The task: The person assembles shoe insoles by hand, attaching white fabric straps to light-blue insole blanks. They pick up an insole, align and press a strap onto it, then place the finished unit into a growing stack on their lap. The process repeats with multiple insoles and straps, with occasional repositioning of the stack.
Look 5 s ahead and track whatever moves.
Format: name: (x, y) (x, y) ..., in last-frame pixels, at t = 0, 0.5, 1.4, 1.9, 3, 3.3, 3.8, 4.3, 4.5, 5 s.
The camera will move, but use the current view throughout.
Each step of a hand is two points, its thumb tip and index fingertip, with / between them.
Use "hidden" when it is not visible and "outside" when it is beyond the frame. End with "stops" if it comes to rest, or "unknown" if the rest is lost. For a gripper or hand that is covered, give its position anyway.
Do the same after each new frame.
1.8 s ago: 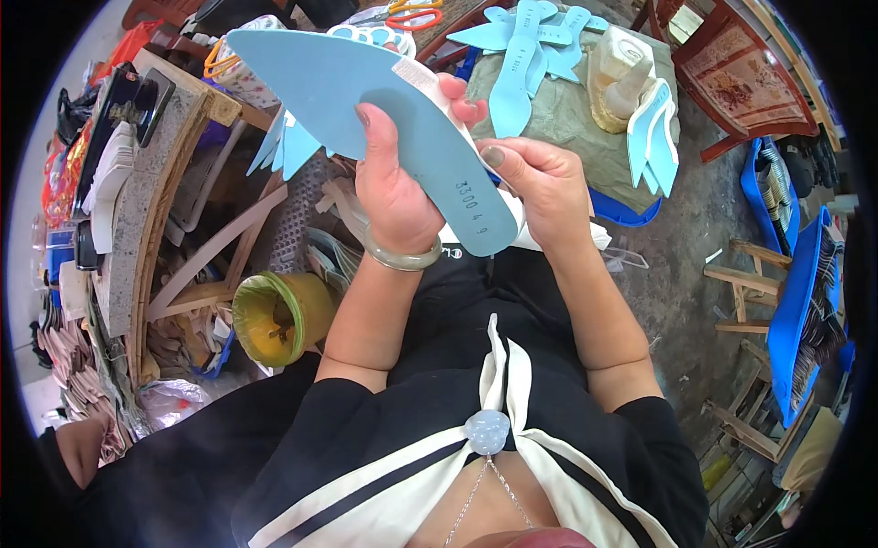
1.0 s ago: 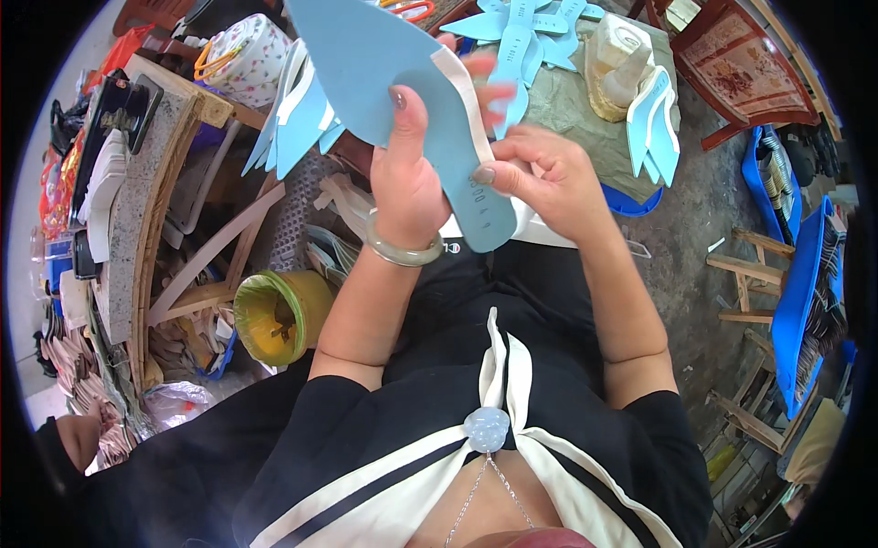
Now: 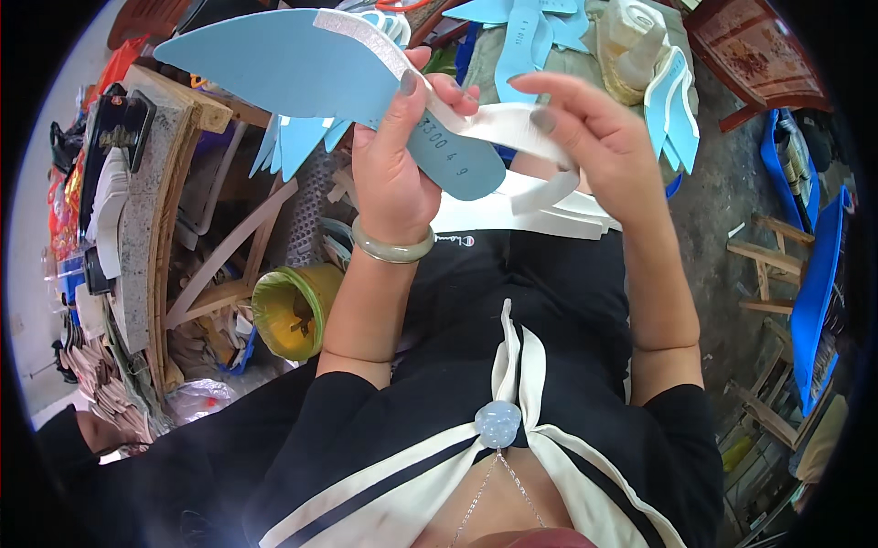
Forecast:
light-blue insole: (336, 82) (302, 146) (468, 167) (441, 235) (491, 206) (475, 206) (481, 230) (477, 216) (482, 210) (461, 207)
white fabric strap: (501, 126) (481, 161) (536, 175) (559, 183) (440, 73) (392, 86) (374, 106) (382, 73) (381, 60) (334, 58)
left hand: (403, 88)/(418, 55) (304, 141)/(364, 83) (487, 234)/(490, 166) (523, 232)/(515, 195) (452, 109)/(493, 85) (395, 133)/(457, 85) (459, 161)/(478, 150) (472, 146)/(486, 129) (483, 171)/(500, 151) (434, 156)/(466, 145)
right hand: (539, 122)/(514, 94) (513, 188)/(504, 165) (542, 190)/(553, 172) (611, 161)/(586, 130) (536, 133)/(524, 109) (499, 182)/(505, 161) (506, 202)/(503, 174) (497, 203)/(493, 179) (511, 171)/(494, 170) (538, 174)/(522, 181)

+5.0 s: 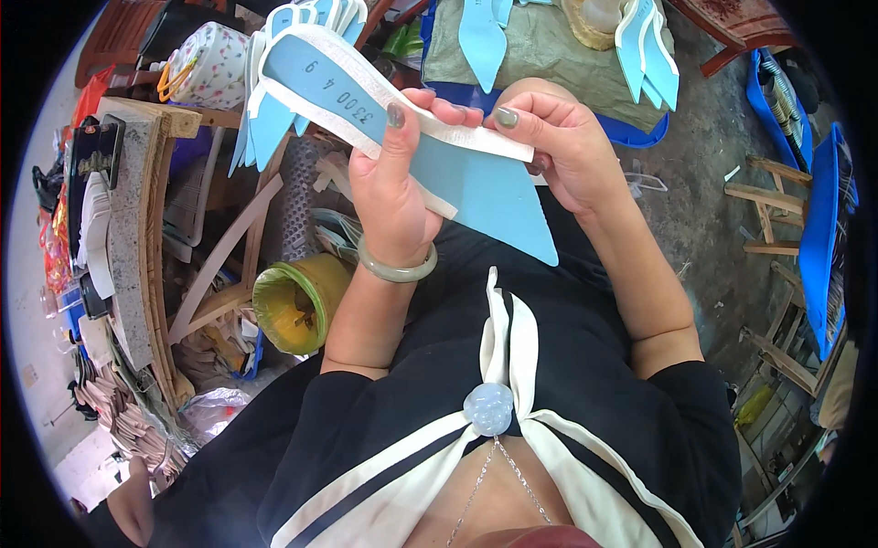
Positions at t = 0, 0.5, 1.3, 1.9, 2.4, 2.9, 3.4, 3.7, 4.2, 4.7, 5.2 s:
light-blue insole: (428, 158) (414, 157) (459, 152) (467, 150) (475, 146) (471, 135) (442, 179) (478, 164) (491, 158) (490, 90) (491, 99)
white fabric strap: (279, 36) (259, 43) (456, 108) (473, 104) (479, 100) (466, 61) (496, 70) (531, 41) (531, 39) (528, 86) (547, 82)
left hand: (390, 109)/(424, 95) (396, 109)/(416, 92) (460, 81)/(468, 86) (478, 83)/(481, 92) (485, 78)/(488, 93) (478, 81)/(490, 77) (522, 110)/(507, 133) (534, 86)/(528, 123) (490, 35)/(528, 98) (501, 129)/(485, 91) (490, 116)/(479, 70)
right hand: (505, 114)/(491, 124) (492, 129)/(486, 139) (495, 147)/(489, 170) (498, 146)/(478, 163) (511, 139)/(521, 150) (516, 149)/(517, 182) (516, 41)/(492, 55) (544, 34)/(505, 45) (520, 73)/(497, 55) (550, 127)/(511, 51) (537, 101)/(512, 59)

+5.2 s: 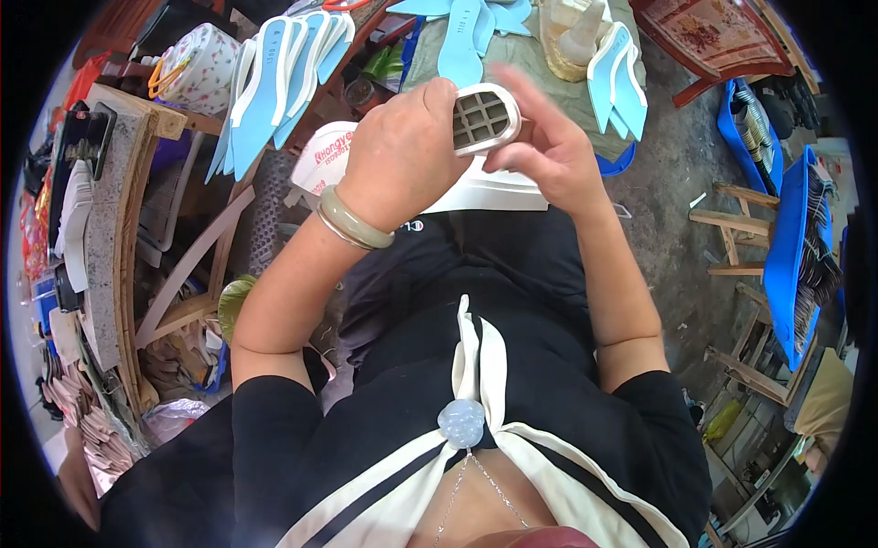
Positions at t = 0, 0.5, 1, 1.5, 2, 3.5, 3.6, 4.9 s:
light-blue insole: (460, 126) (473, 113) (490, 177) (621, 104) (620, 68) (628, 81) stops
white fabric strap: (512, 112) (514, 89) (508, 73) (656, 46) (619, 28) (638, 36) stops
white fabric strap: hidden hidden hidden hidden hidden (409, 194) (408, 196) (422, 250)
left hand: (459, 141)/(453, 97) (468, 124)/(459, 89) (490, 83)/(496, 105) (431, 75)/(430, 57) (378, 153)/(374, 130) (347, 183)/(345, 169) (347, 188)/(344, 173) (399, 192)/(388, 145)
right hand: (503, 129)/(484, 89) (524, 90)/(493, 72) (518, 75)/(511, 64) (600, 106)/(631, 80) (594, 96)/(614, 65) (421, 181)/(416, 173) (420, 191)/(413, 181) (388, 171)/(393, 166)

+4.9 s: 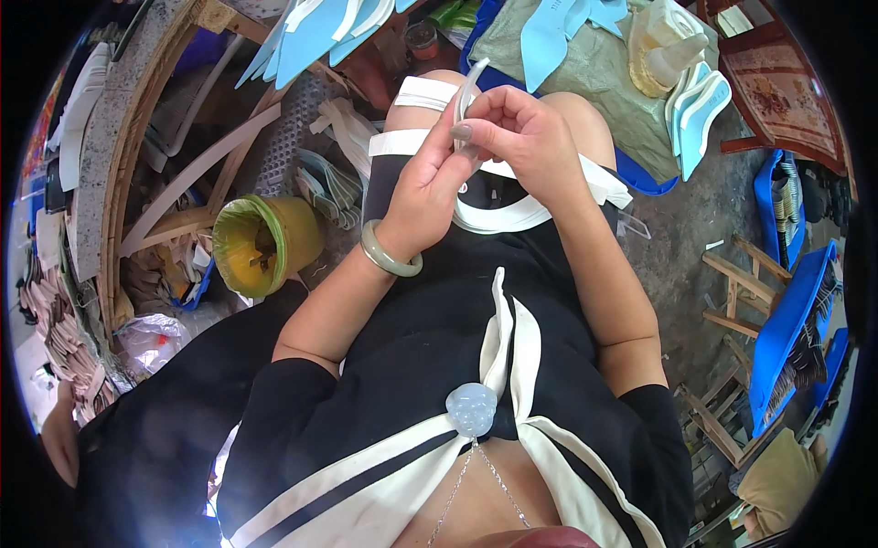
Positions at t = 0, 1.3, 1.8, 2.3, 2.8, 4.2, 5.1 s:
light-blue insole: (546, 36) (546, 36) (546, 36) (546, 36) (572, 4) (621, 33) (547, 30)
white fabric strap: (473, 216) (527, 72) (640, 122) (686, 228) (606, 125) (609, 102) (600, 95)
left hand: (467, 148)/(466, 95) outside (478, 44)/(487, 37) (545, 56)/(520, 54) (568, 25)/outside (572, 39)/(577, 19) (483, 2)/(529, 13)
right hand: (463, 123)/(466, 118) (596, 146)/(586, 152) (771, 217)/(778, 219) (707, 137)/(702, 122) (579, 50)/(576, 46) (617, 43)/(599, 28) (611, 40)/(593, 21)

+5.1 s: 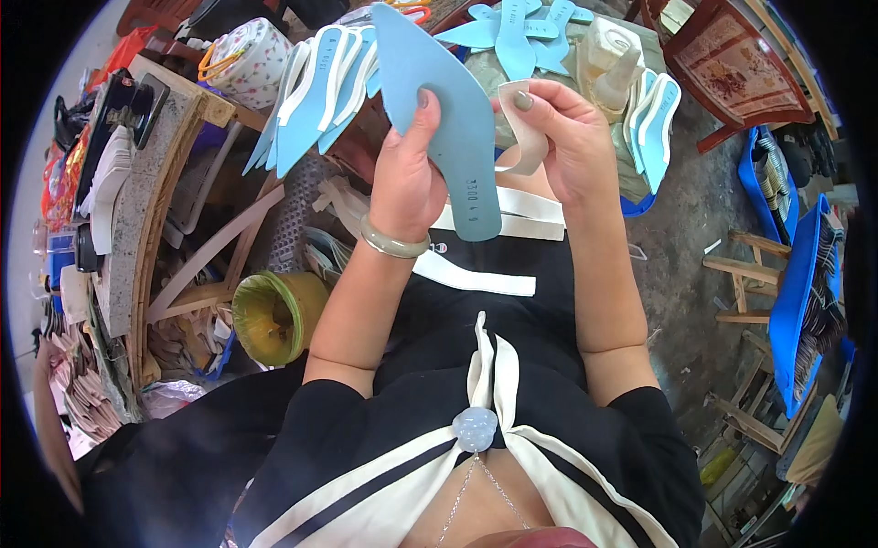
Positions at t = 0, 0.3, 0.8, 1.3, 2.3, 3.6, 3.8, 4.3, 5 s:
light-blue insole: (442, 121) (440, 117) (439, 119) (421, 109) (356, 123) (354, 135) (325, 157) (300, 186) (294, 191)
white fabric strap: (530, 144) (518, 144) (511, 157) (496, 152) (438, 137) (459, 161) (448, 181) (446, 206) (437, 221)
left hand: (420, 91)/(462, 87) (421, 97)/(452, 89) (429, 122)/(456, 104) (428, 122)/(459, 66) (311, 110)/(387, 63) (391, 120)/(407, 90) (330, 134)/(372, 94) (291, 166)/(331, 106) (269, 185)/(334, 127)
right hand: (526, 94)/(512, 80) (509, 93)/(498, 88) (512, 112)/(500, 108) (469, 106)/(463, 98) (452, 147)/(445, 133) (482, 153)/(471, 130) (479, 186)/(469, 175) (476, 208)/(470, 194) (458, 244)/(457, 208)

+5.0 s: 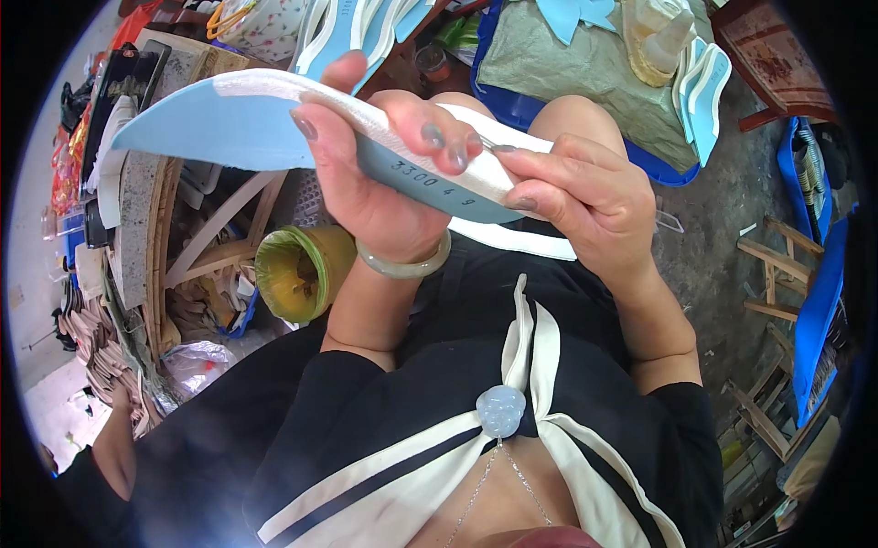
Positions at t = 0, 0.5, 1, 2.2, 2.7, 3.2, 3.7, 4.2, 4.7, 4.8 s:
light-blue insole: (302, 134) (487, 128) (466, 169) (482, 139) (490, 147) (492, 135) (479, 141) (465, 141) (477, 133) (484, 134)
white fabric strap: (487, 175) (539, 131) (577, 105) (426, 30) (402, 24) outside (416, 6) (409, 25) (485, 100) (496, 102)
left hand: (278, 133)/(357, 57) (488, 157)/(493, 92) (549, 170)/(534, 139) (453, 64)/(491, 42) (478, 73)/(486, 77) (499, 110)/(521, 95) (475, 107)/(499, 96) (445, 103)/(476, 90) (480, 92)/(493, 85) (493, 88)/(504, 85)
right hand: (507, 203)/(507, 161) (547, 147)/(563, 129) (626, 90)/(599, 57) (500, 133)/(498, 104) (530, 146)/(524, 122) (544, 124)/(531, 119) (557, 128)/(544, 114) (547, 137)/(542, 126) (529, 152)/(515, 149) (530, 154)/(512, 157)

